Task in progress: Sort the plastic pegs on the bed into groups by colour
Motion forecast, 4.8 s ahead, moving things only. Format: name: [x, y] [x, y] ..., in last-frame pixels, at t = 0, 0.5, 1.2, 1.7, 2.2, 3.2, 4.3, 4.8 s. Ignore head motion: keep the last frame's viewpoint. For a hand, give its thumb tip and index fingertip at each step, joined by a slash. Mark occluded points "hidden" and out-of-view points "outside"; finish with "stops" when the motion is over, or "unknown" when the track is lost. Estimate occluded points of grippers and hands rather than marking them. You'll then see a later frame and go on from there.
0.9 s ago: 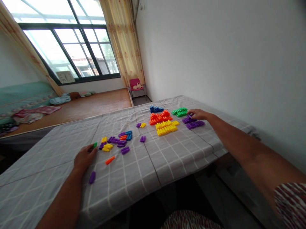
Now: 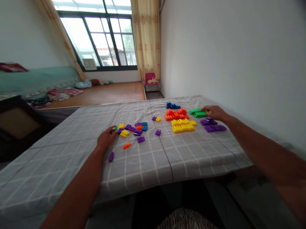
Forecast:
purple peg block: [138, 125] [138, 125] [168, 124] [216, 123] hidden hidden hidden hidden
purple peg block: [158, 132] [158, 132] [158, 132] [158, 132] [158, 132] [219, 119] [220, 126] hidden
left hand: [117, 132]/[115, 127] [116, 130]/[119, 131] [119, 133]/[119, 130] [117, 132]/[116, 130] [119, 133]/[118, 130] [116, 131]/[116, 131] [116, 132]/[116, 132] [117, 133]/[118, 132]
right hand: [205, 113]/[200, 112] [143, 125]/[140, 125] [170, 125]/[170, 123] [215, 123]/[216, 123] [208, 118]/[206, 117] [217, 122]/[216, 116] [226, 128]/[226, 120] [151, 135]/[145, 132]

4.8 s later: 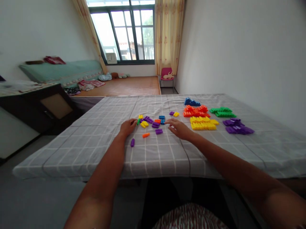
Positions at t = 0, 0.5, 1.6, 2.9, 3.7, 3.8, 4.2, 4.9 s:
purple peg block: [156, 125] [166, 126] [257, 124] hidden hidden hidden hidden hidden
purple peg block: [159, 132] [159, 132] [159, 132] [159, 132] [174, 133] [190, 124] [251, 118] hidden
right hand: [169, 127]/[164, 124] [164, 123]/[167, 123] [257, 123]/[262, 123] [227, 120]/[223, 116] [177, 138]/[170, 131] [193, 129]/[188, 120] [252, 120]/[248, 116] [243, 107]/[235, 105]

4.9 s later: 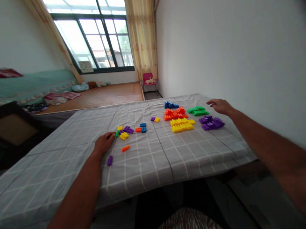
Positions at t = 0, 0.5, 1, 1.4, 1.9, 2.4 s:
bunch of purple pegs: [129, 130] [129, 130] [134, 136] [136, 137] [139, 137] [138, 138]
right hand: [212, 106]/[206, 104] [142, 127]/[139, 127] [131, 133]/[132, 132] [132, 134]/[132, 132] [140, 134]/[144, 136] [145, 137]/[140, 138]

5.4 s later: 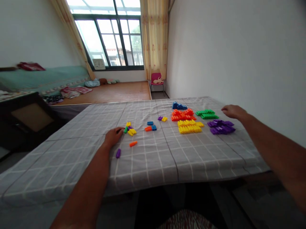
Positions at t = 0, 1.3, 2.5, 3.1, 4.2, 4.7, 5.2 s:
small purple peg block: [160, 118] [164, 124] hidden hidden hidden hidden hidden
purple peg block: [130, 128] [124, 131] [213, 117] [221, 118] hidden hidden hidden
left hand: [124, 130]/[125, 129] [127, 132]/[127, 129] [213, 121]/[213, 116] [220, 121]/[220, 116] [217, 132]/[217, 126] [219, 131]/[218, 126] [223, 131]/[221, 124]
right hand: [223, 110]/[221, 111] [162, 128]/[160, 123] [233, 117]/[228, 116] [234, 116]/[229, 116] [223, 125]/[220, 127] [230, 122]/[224, 120] [226, 129]/[223, 120]

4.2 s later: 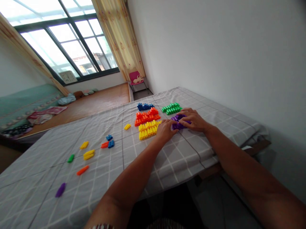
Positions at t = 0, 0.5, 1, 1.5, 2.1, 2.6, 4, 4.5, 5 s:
green peg: [71, 158] [71, 158] [71, 158] [71, 158] [71, 158] [71, 158] [79, 158] [77, 158] [76, 156]
blue peg block: [111, 144] [111, 144] [111, 144] [111, 144] [111, 144] [111, 144] [114, 143] [136, 108] [152, 104]
left hand: [177, 130]/[178, 124] [180, 129]/[178, 123] [182, 129]/[181, 121] [180, 113]/[180, 113] [183, 114]/[184, 115] [180, 108]/[179, 115] [81, 161]/[88, 155] [76, 159]/[81, 155] [75, 158]/[80, 155]
right hand: [181, 123]/[180, 124] [186, 118]/[182, 116] [186, 125]/[183, 115] [203, 103]/[196, 104] [194, 112]/[191, 113] [198, 110]/[194, 109] [113, 148]/[110, 144] [138, 111]/[136, 107] [154, 106]/[151, 104]

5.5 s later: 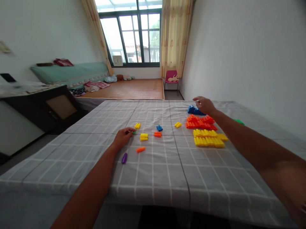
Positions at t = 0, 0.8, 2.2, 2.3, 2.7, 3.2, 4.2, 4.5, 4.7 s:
blue peg block: [159, 128] [178, 116] hidden hidden hidden hidden hidden hidden hidden
orange double peg block: [158, 134] [158, 134] [161, 139] [170, 135] [207, 115] hidden hidden hidden hidden
orange single peg: [141, 149] [141, 149] [141, 149] [141, 149] [141, 149] [141, 149] [203, 121] [213, 124] [213, 124]
right hand: [196, 104]/[192, 101] [180, 120]/[176, 116] [161, 144]/[158, 141] [170, 139]/[167, 133] [208, 120]/[205, 114] [194, 121]/[192, 118] [204, 126]/[199, 121] [215, 129]/[210, 124] [214, 125]/[210, 121]

